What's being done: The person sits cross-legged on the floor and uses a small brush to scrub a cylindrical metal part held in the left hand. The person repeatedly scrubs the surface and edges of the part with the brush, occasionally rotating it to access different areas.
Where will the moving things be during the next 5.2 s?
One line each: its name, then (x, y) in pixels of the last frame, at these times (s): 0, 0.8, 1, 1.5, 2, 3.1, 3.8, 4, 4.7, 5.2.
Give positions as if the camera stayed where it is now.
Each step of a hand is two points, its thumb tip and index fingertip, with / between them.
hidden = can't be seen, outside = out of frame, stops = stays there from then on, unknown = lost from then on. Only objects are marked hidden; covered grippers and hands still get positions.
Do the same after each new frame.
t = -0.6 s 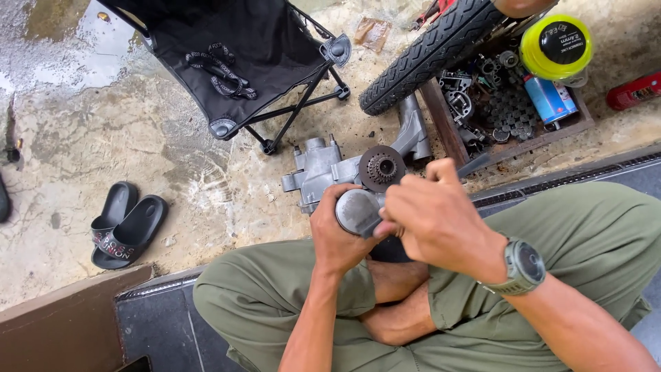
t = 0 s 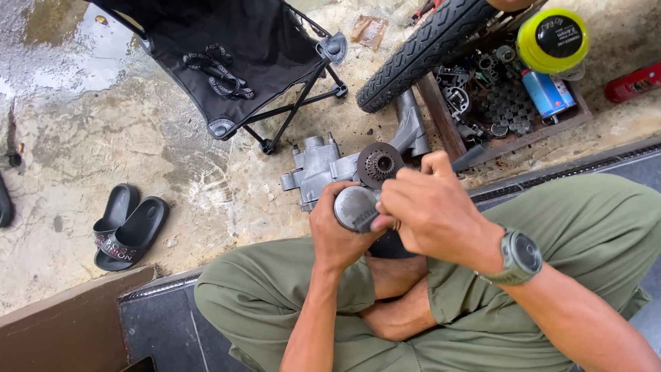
cylindrical silver metal piston: (356, 209) (357, 210) (356, 210) (356, 212) (353, 211) (355, 211) (357, 222) (359, 226) stops
small gray-handled brush: (372, 217) (374, 221) (380, 204) (382, 203) (377, 206) (378, 207) (405, 186) (415, 173) (403, 188) (401, 189)
left hand: (391, 216)/(353, 186) (391, 218)/(356, 188) (379, 221)/(356, 186) (382, 217)/(356, 188) (378, 223)/(353, 187) (380, 223)/(356, 188) (390, 225)/(363, 193) (393, 228)/(365, 199) (394, 239)/(368, 204) (394, 239)/(371, 205)
right hand: (375, 202)/(401, 216) (377, 207)/(401, 220) (386, 190)/(413, 206) (391, 182)/(414, 199) (381, 195)/(405, 206) (381, 195)/(406, 208) (407, 174)/(441, 187) (424, 166)/(445, 172) (409, 182)/(433, 184) (406, 184)/(432, 188)

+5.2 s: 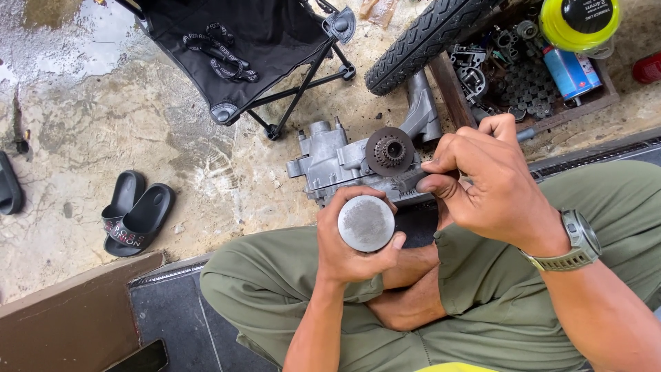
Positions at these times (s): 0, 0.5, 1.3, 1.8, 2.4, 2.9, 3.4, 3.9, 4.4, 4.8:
cylindrical silver metal piston: (366, 223) (369, 222) (367, 216) (363, 212) (369, 215) stops
small gray-handled brush: (412, 180) (405, 187) (403, 193) (390, 215) (389, 220) (385, 222) (385, 220) (387, 213) (389, 208) (387, 202)
left hand: (405, 233)/(381, 197) (405, 235)/(384, 198) (401, 228)/(380, 193) (388, 228)/(373, 191) (391, 233)/(377, 189) (398, 226)/(371, 188) (399, 221)/(371, 185) (395, 224)/(371, 185) (398, 222)/(371, 184) (399, 219)/(371, 187)
right hand: (418, 174)/(447, 178) (410, 182)/(438, 183) (405, 202)/(429, 194) (386, 211)/(430, 211) (384, 216)/(424, 216) (389, 206)/(411, 223) (385, 204)/(408, 220) (389, 199)/(414, 214) (398, 193)/(417, 213) (390, 188)/(415, 200)

